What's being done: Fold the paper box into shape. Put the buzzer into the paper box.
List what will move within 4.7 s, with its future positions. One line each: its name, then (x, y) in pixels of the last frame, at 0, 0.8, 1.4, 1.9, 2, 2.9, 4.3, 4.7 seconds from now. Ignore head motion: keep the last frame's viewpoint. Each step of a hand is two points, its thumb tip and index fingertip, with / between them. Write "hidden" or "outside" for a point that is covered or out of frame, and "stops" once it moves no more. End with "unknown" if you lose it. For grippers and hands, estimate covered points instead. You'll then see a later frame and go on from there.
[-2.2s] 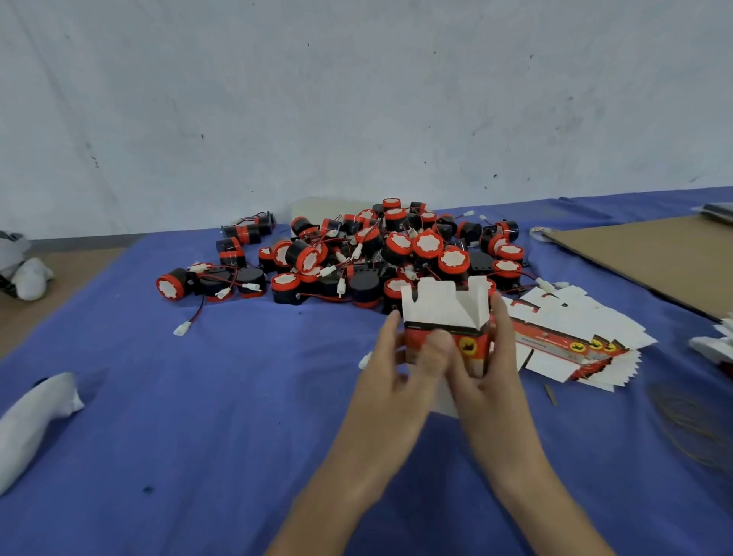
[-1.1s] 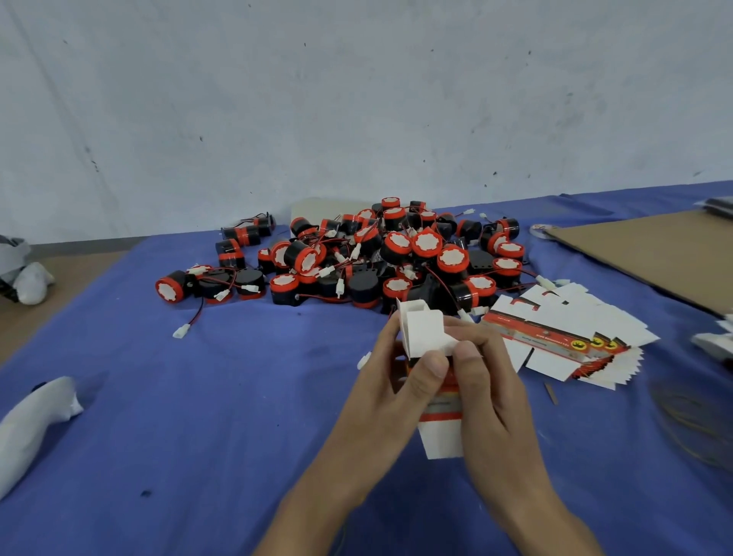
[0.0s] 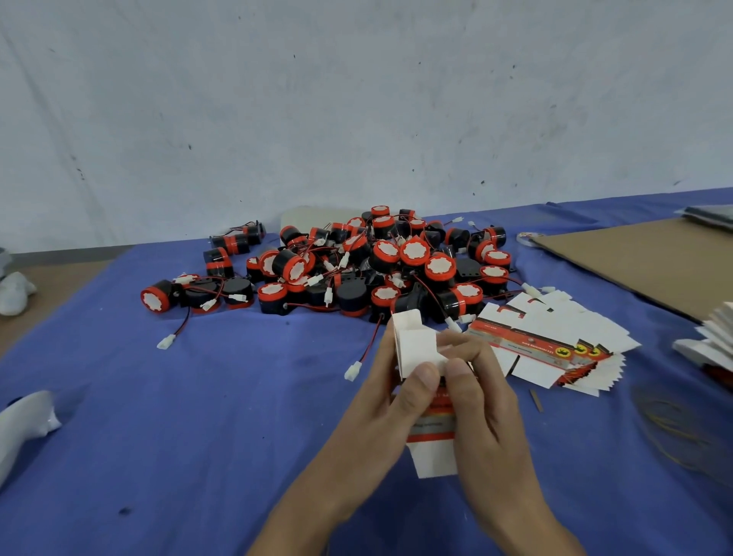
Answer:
red and white paper box: (428, 395) (442, 393) (426, 397) (475, 379) (503, 369) (396, 356) (462, 375) (462, 375)
red and black buzzer: (385, 302) (385, 302) (385, 302) (385, 302) (385, 302) (385, 302) (279, 449) (309, 414)
left hand: (437, 362)/(431, 319) (392, 325)/(423, 319) (438, 378)/(436, 343) (368, 344)/(403, 340) (369, 343)/(401, 337) (417, 404)/(416, 392) (251, 258)/(271, 248) (243, 244)/(254, 230)
right hand: (455, 358)/(427, 363) (454, 383)/(444, 350) (411, 399)/(425, 330) (504, 356)/(495, 306) (552, 343)/(541, 297) (481, 365)/(472, 310) (399, 363)/(383, 322) (359, 348)/(336, 343)

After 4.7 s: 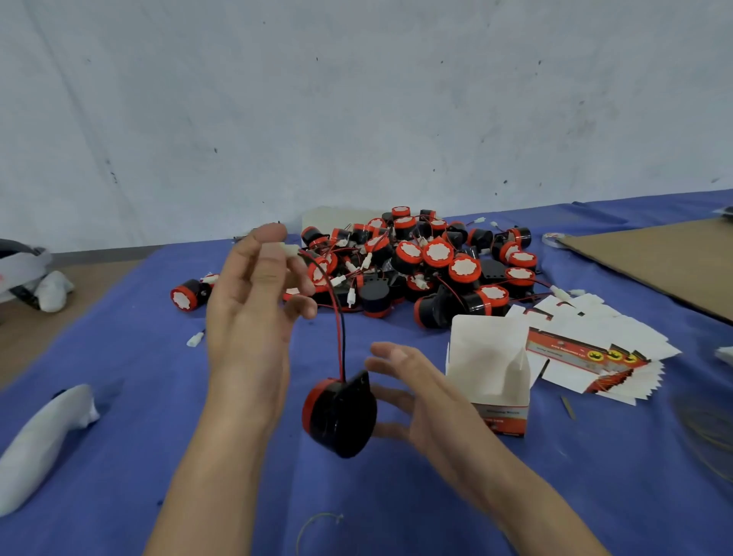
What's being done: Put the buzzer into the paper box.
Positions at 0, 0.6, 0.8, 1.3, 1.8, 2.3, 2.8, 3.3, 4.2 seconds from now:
red and white paper box: (490, 384) (490, 384) (490, 384) (490, 384) (490, 384) (497, 382) (470, 379) (471, 373) (478, 388)
red and black buzzer: (340, 415) (501, 324) (549, 306) (496, 318) (461, 321) (469, 341) (458, 370) (462, 373) (466, 392)
left hand: (276, 246)/(288, 232) (387, 315)/(385, 314) (502, 361)/(494, 355) (441, 321)/(452, 298) (439, 306)/(433, 300) (450, 321)/(445, 314) (431, 342)/(427, 350) (436, 338)/(425, 368) (458, 403)/(452, 375)
right hand: (390, 350)/(364, 344) (481, 318)/(479, 302) (560, 285)/(553, 279) (470, 332)/(515, 281) (509, 338)/(536, 280) (460, 409)/(485, 343) (431, 401)/(470, 356) (426, 396)/(475, 360) (483, 380)/(489, 381)

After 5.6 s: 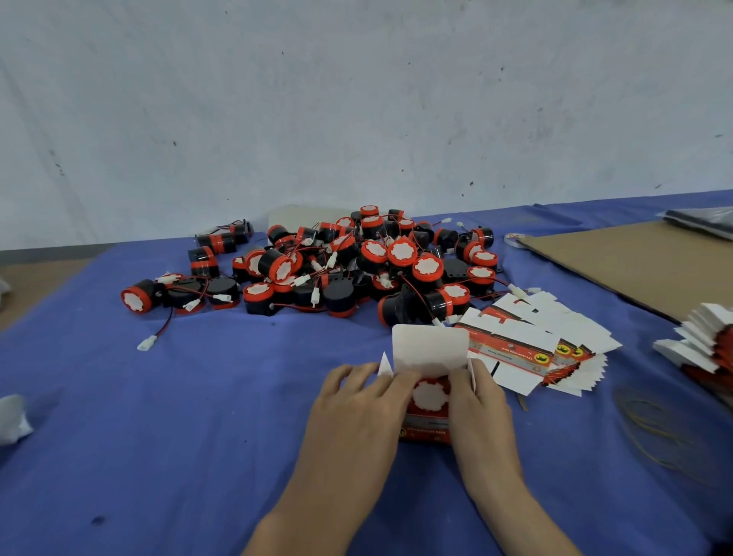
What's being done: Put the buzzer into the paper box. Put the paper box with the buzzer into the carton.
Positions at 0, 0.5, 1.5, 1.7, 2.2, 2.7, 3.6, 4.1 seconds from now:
red and white paper box: (427, 392) (435, 399) (426, 391) (414, 375) (409, 394) (408, 387) (414, 404) (449, 415)
red and black buzzer: (428, 397) (436, 402) (428, 395) (420, 381) (409, 412) hidden hidden hidden
left hand: (394, 423)/(414, 390) (412, 417)/(425, 393) (395, 376)/(408, 366) (383, 366)/(396, 347) (379, 380)/(390, 381) (400, 391)/(400, 355) (401, 378)/(407, 368) (435, 397)/(443, 372)
right hand: (457, 369)/(436, 370) (462, 390)/(433, 358) (457, 366)/(433, 350) (455, 355)/(428, 336) (436, 364)/(421, 360) (434, 354)/(417, 335) (424, 372)/(414, 363) (442, 371)/(429, 367)

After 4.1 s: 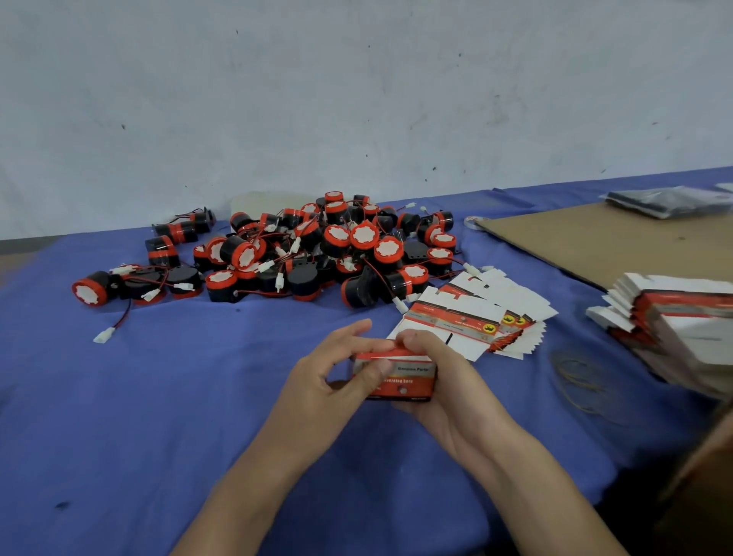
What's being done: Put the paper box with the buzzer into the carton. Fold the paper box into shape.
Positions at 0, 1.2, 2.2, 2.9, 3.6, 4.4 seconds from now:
red and white paper box: (450, 322) (450, 322) (441, 328) (413, 345) (396, 326) (372, 323)
left hand: (386, 363)/(394, 341) (460, 246)/(461, 215) (323, 346)/(328, 341) (393, 365)/(369, 324) (367, 322)/(363, 296) (389, 337)/(399, 307)
right hand: (396, 342)/(385, 339) (475, 282)/(465, 270) (405, 313)/(437, 280) (424, 346)/(434, 312) (400, 351)/(433, 287) (377, 310)/(402, 261)

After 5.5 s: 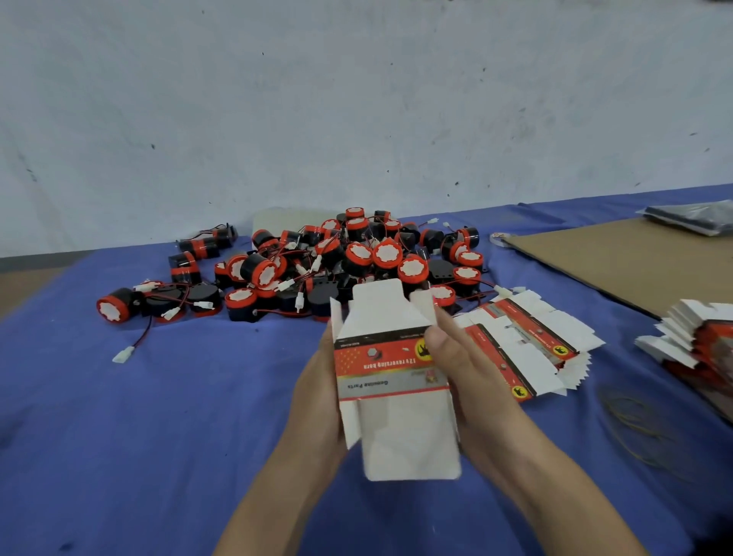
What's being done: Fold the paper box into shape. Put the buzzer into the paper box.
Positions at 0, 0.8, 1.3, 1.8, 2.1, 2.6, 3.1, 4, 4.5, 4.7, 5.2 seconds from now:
red and white paper box: (392, 373) (385, 376) (382, 380) (389, 389) (407, 379) (405, 381) (410, 378) (376, 364) (378, 387) stops
left hand: (341, 326)/(387, 341) (379, 335)/(398, 316) (341, 322)/(402, 321) (382, 357)/(399, 334) (361, 316)/(394, 303) (415, 365)/(405, 328) (395, 344)/(421, 338) (398, 424)/(415, 412) (337, 275)/(350, 272) (376, 250)/(369, 244) (389, 262)/(384, 228)
right hand: (412, 337)/(399, 298) (388, 352)/(382, 298) (386, 354)/(361, 352) (385, 369)/(377, 322) (417, 364)/(404, 329) (387, 379)/(402, 308) (407, 367)/(413, 304) (431, 373)/(419, 321) (447, 333)/(451, 289) (452, 326)/(456, 283) (486, 299)/(491, 264)

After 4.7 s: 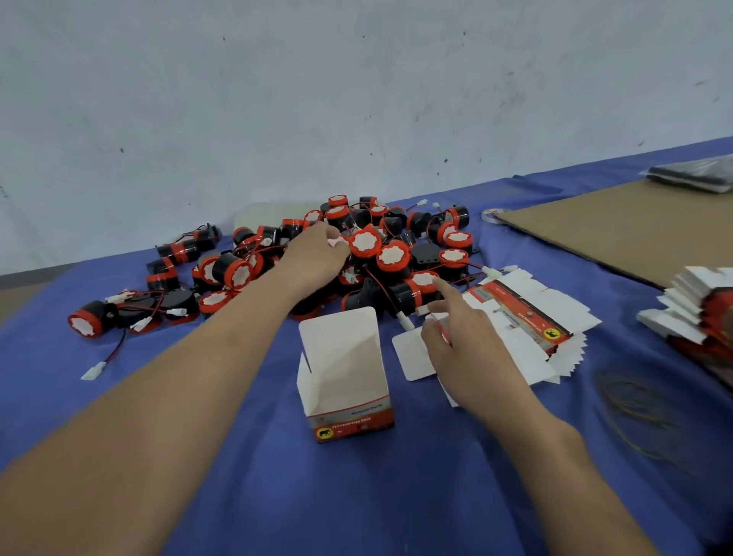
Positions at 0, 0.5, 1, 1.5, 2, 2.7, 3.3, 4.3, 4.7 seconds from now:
red and white paper box: (346, 384) (346, 384) (346, 384) (346, 384) (346, 384) (346, 384) (341, 400) (355, 385) (355, 391)
red and black buzzer: (365, 243) (365, 237) (434, 217) (323, 317) (264, 360) (307, 262) (319, 345) (348, 391) (343, 396)
left hand: (346, 240)/(341, 234) (365, 251)/(359, 214) (390, 248)/(467, 178) (282, 274)/(299, 261) (260, 277)/(272, 289) (272, 276)/(286, 260) (289, 322)/(292, 327) (326, 403)/(330, 387) (326, 358)/(333, 346)
right hand: (428, 316)/(432, 269) (465, 285)/(469, 245) (493, 195)/(470, 165) (335, 337)/(317, 236) (258, 381)/(261, 297) (316, 286)/(331, 239) (344, 421)/(371, 315) (360, 376)/(363, 361) (359, 378)/(357, 361)

